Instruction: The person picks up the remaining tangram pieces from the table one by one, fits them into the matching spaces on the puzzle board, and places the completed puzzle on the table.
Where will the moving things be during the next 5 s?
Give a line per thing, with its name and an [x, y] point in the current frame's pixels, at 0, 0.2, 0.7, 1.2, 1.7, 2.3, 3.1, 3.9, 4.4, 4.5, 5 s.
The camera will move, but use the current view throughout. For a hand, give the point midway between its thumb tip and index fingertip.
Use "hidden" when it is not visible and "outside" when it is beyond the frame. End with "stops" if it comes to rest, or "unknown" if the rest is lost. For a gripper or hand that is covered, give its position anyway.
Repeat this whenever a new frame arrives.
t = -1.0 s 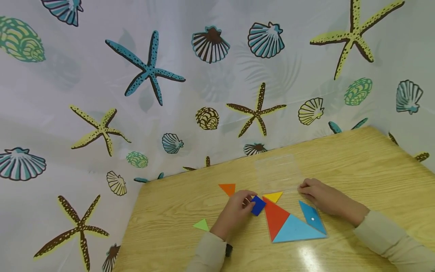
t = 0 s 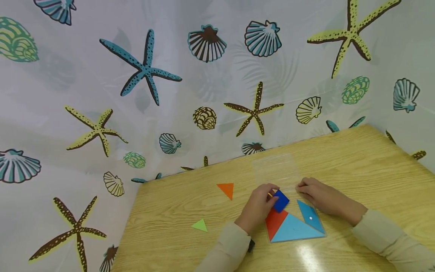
dark blue square tangram piece: [280, 201] [282, 201] [286, 206] [287, 206] [290, 204] [289, 201] [287, 201] stops
left hand: [277, 191] [280, 190] [281, 196] [287, 204] [289, 202] [288, 200] [284, 200] [239, 206] [211, 214] [209, 216] [204, 221]

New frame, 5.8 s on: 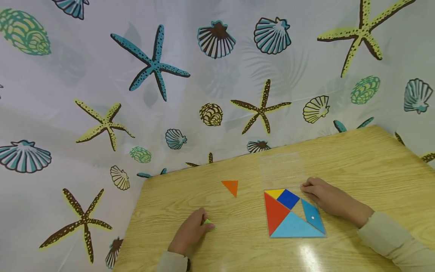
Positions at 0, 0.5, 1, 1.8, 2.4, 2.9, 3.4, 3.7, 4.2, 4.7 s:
light green triangle tangram piece: [206, 223] [224, 214] [247, 214] [276, 211] [288, 209] [297, 209] [300, 211] stops
left hand: [210, 219] [226, 207] [248, 207] [275, 209] [287, 207] [291, 207] [295, 207] stops

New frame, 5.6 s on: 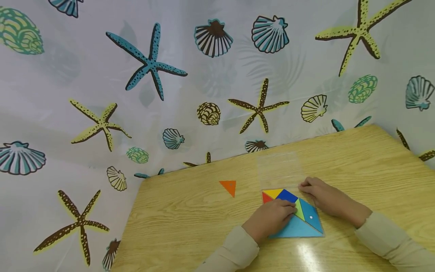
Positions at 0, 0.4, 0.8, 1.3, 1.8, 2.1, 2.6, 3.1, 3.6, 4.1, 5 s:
orange triangle tangram piece: [230, 187] [230, 187] [230, 187] [231, 187] [232, 187] [231, 187] [230, 187] [230, 187] [228, 185] [238, 182] [268, 186]
left hand: [293, 210] [272, 194] [246, 185] [236, 190] [235, 191] [235, 191] [234, 191] [231, 191] [230, 188] [234, 181] [260, 182]

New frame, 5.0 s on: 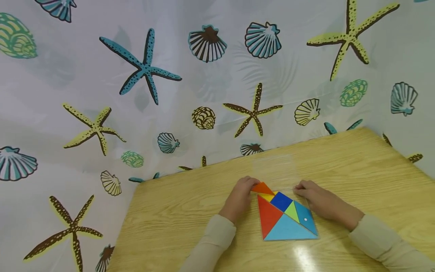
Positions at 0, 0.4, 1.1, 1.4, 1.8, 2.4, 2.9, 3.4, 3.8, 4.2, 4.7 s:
orange triangle tangram piece: [262, 188] [270, 186] [278, 187] [280, 187] [282, 186] [285, 187] [286, 189] [291, 193] [295, 195] [298, 197] [300, 197]
left hand: [255, 185] [263, 184] [272, 182] [274, 181] [276, 179] [280, 182] [279, 184] [282, 188] [285, 191] [287, 191] [289, 194]

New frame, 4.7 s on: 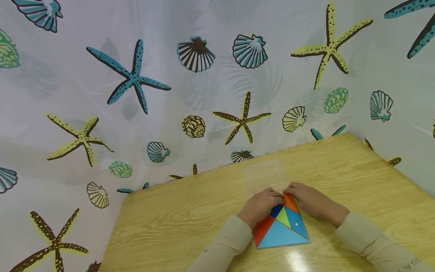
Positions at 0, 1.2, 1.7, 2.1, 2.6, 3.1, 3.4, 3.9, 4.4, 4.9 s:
dark blue square tangram piece: [277, 210] [277, 210] [277, 210] [277, 210] [277, 210] [277, 210] [277, 210] [277, 210] [268, 208] [255, 199]
light green triangle tangram piece: [283, 218] [283, 218] [283, 218] [283, 218] [283, 218] [283, 218] [283, 218] [283, 218] [281, 216] [266, 206]
orange triangle tangram piece: [290, 202] [290, 201] [287, 202] [287, 202] [287, 202] [287, 202] [287, 202] [287, 202] [280, 199] [267, 189]
clear plastic tangram puzzle tray: [276, 219] [276, 219] [276, 219] [276, 219] [276, 219] [276, 219] [276, 219] [274, 219] [273, 218] [260, 208]
left hand: [279, 199] [282, 205] [282, 208] [282, 212] [284, 211] [282, 209] [278, 207] [260, 214] [266, 216] [254, 208]
right hand: [286, 191] [287, 190] [287, 190] [287, 190] [286, 191] [285, 192] [284, 193] [278, 206] [278, 213] [265, 205]

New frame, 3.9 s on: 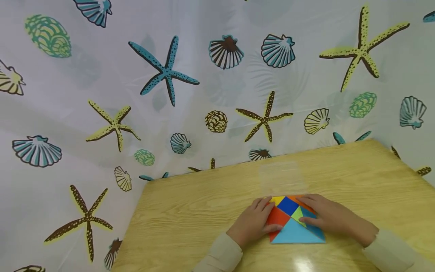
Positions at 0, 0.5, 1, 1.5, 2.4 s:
dark blue square tangram piece: [287, 206] [288, 204] [275, 193] stops
light green triangle tangram piece: [298, 215] [298, 215] [283, 204] [282, 202] [280, 200]
orange triangle tangram piece: [298, 199] [298, 198] [285, 187] stops
clear plastic tangram puzzle tray: [291, 217] [290, 216] [277, 205] stops
right hand: [295, 205] [295, 212] [282, 203] [280, 200] [279, 210]

